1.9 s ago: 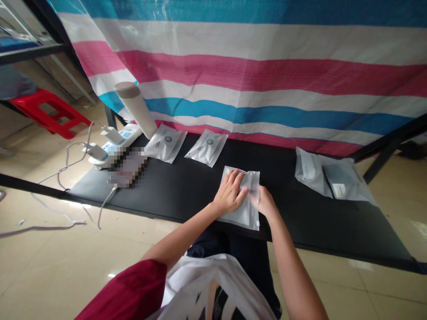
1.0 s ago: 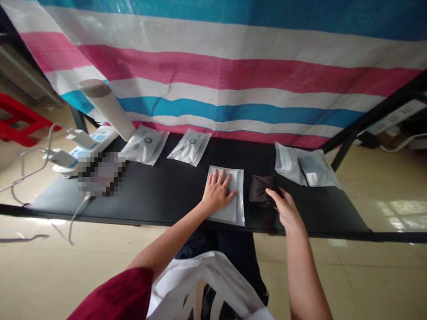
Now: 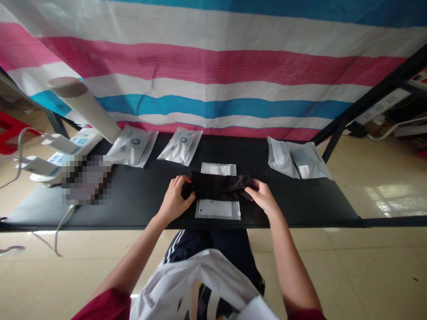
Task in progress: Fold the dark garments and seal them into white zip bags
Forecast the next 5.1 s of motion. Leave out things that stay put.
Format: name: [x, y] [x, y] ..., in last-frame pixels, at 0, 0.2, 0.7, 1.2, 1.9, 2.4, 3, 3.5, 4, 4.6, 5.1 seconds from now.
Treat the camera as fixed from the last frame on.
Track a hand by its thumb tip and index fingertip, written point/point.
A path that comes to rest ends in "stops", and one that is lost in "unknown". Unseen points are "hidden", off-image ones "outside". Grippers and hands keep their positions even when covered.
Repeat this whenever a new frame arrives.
dark brown garment: [221, 187] [220, 185] [218, 172] [218, 179] [219, 178] [205, 185] [212, 182] [212, 185] [212, 186] [208, 186] [221, 188]
left hand: [193, 193]/[191, 183] [193, 195]/[198, 171] [195, 176]/[193, 169] [193, 173]/[192, 175] [220, 189]/[215, 174] [142, 193]/[144, 194] [195, 198]/[188, 179] [186, 202]/[181, 178] [176, 193]/[174, 179] [166, 191]/[160, 191] [214, 197]/[215, 180]
right hand: [244, 188]/[243, 183] [245, 188]/[243, 176] [247, 174]/[246, 173] [263, 173]/[255, 178] [232, 191]/[230, 183] [235, 196]/[233, 189] [236, 197]/[241, 182] [243, 197]/[243, 184] [252, 194]/[249, 189] [246, 199]/[245, 194] [245, 201]/[243, 193]

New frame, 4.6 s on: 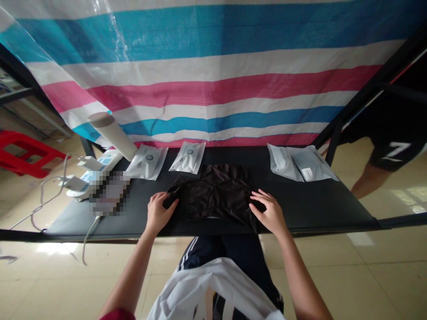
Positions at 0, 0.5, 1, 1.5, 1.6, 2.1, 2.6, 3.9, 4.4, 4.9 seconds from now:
dark brown garment: [215, 193] [226, 194] [224, 201] [224, 199] [223, 197] [224, 192] [227, 192] [228, 200] [232, 202] [226, 199]
left hand: [177, 199]/[172, 200] [219, 200]/[219, 185] [194, 238]/[207, 218] [197, 212]/[195, 217] [198, 201]/[195, 205] [203, 195]/[197, 189] unknown
right hand: [251, 204]/[250, 199] [250, 205]/[248, 198] [249, 246]/[243, 214] [254, 209]/[252, 214] [250, 198]/[251, 205] [244, 194]/[248, 181] [247, 191]/[248, 178] [250, 201]/[252, 198] [237, 176]/[238, 163] [227, 178]/[226, 168]

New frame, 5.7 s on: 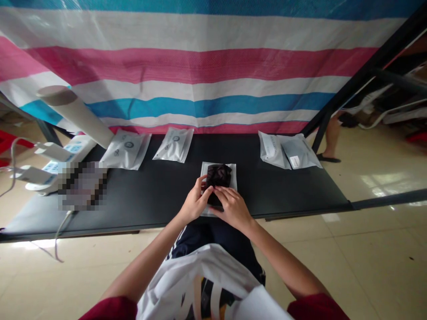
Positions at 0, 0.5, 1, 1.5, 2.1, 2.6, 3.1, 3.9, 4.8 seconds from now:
white zip bag: [219, 189] [217, 192] [217, 191] [218, 193] [212, 188] [210, 179] [203, 188] [209, 188] [207, 187]
dark brown garment: [218, 182] [214, 178] [220, 181] [223, 189] [245, 189] [227, 194] [224, 182] hidden hidden
left hand: [211, 187]/[209, 177] [207, 191]/[202, 179] [215, 197]/[214, 190] [215, 201]/[213, 197] [223, 198]/[221, 201] [216, 186]/[216, 192] [222, 191]/[220, 198] [233, 211]/[228, 195] [226, 208]/[228, 210]
right hand: [211, 207]/[210, 190] [215, 173]/[211, 169] [216, 173]/[220, 172] [223, 190]/[223, 181] [248, 191]/[244, 187] [224, 193]/[223, 189] [221, 185]/[221, 188] [230, 182]/[230, 188] [226, 191]/[232, 191]

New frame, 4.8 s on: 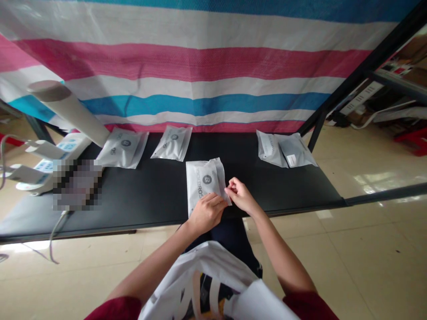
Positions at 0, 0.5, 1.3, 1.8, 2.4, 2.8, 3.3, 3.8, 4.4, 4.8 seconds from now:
white zip bag: [207, 185] [217, 183] [290, 140] stops
white zip bag: [172, 142] [172, 142] [172, 142] [175, 143] [203, 192] [203, 194] [202, 180] [203, 180] [209, 183] [210, 185]
left hand: [225, 206]/[227, 208] [230, 211]/[233, 212] [215, 203]/[217, 197] [180, 140]/[175, 134] [209, 180]/[205, 170] [218, 166]/[217, 170] [212, 155]/[212, 159] [207, 177]/[204, 160] [209, 183]/[205, 165] [215, 188]/[214, 171]
right hand: [225, 189]/[230, 189] [226, 181]/[228, 183] [293, 150]/[293, 149] [268, 177]/[262, 179] [215, 163]/[218, 169] [217, 165]/[219, 171] [220, 203]/[222, 213] [222, 184]/[217, 185] [215, 181]/[218, 181] [255, 173]/[253, 173]

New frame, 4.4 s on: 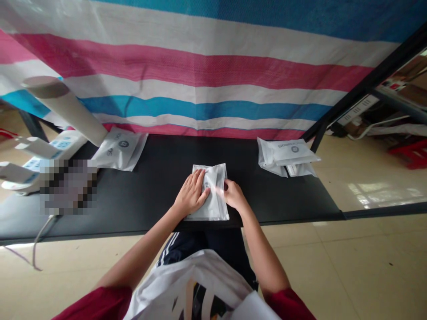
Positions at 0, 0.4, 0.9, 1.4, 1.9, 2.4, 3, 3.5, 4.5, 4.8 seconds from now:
dark brown garment: hidden [250, 184] [239, 178] [240, 180] [223, 177] [211, 178] [210, 174] [211, 176] [198, 176] [195, 179]
left hand: [209, 190]/[205, 171] [214, 196]/[214, 177] [219, 192]/[215, 175] [220, 190]/[219, 170] [200, 170]/[198, 159] [186, 183]/[178, 166] [186, 186]/[187, 167] [182, 183]/[181, 181] [151, 180]/[134, 166] [148, 191]/[139, 182]
right hand: [215, 189]/[217, 188] [255, 183]/[253, 182] [245, 179]/[244, 180] [246, 180]/[245, 179] [242, 174]/[239, 177] [236, 173]/[235, 171] [233, 177]/[232, 170] [249, 175]/[245, 176] [227, 183]/[227, 174] [227, 183]/[227, 174]

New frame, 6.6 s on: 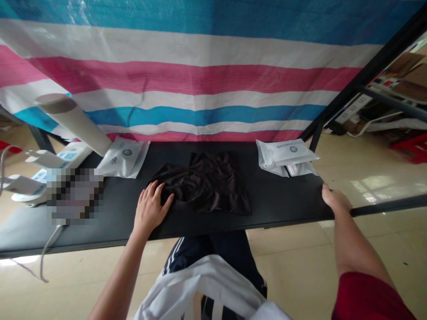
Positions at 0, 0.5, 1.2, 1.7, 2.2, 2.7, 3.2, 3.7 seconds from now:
dark brown garment: [204, 183] [204, 183] [203, 184] [221, 183] [219, 184] [215, 182] [209, 174] [208, 174]
right hand: [325, 184]/[329, 194] [325, 185]/[331, 194] [325, 184]/[331, 194] [325, 185]/[330, 194] [298, 193]/[312, 189] [242, 211]/[235, 195] [241, 177]/[241, 178] [230, 168]/[232, 165]

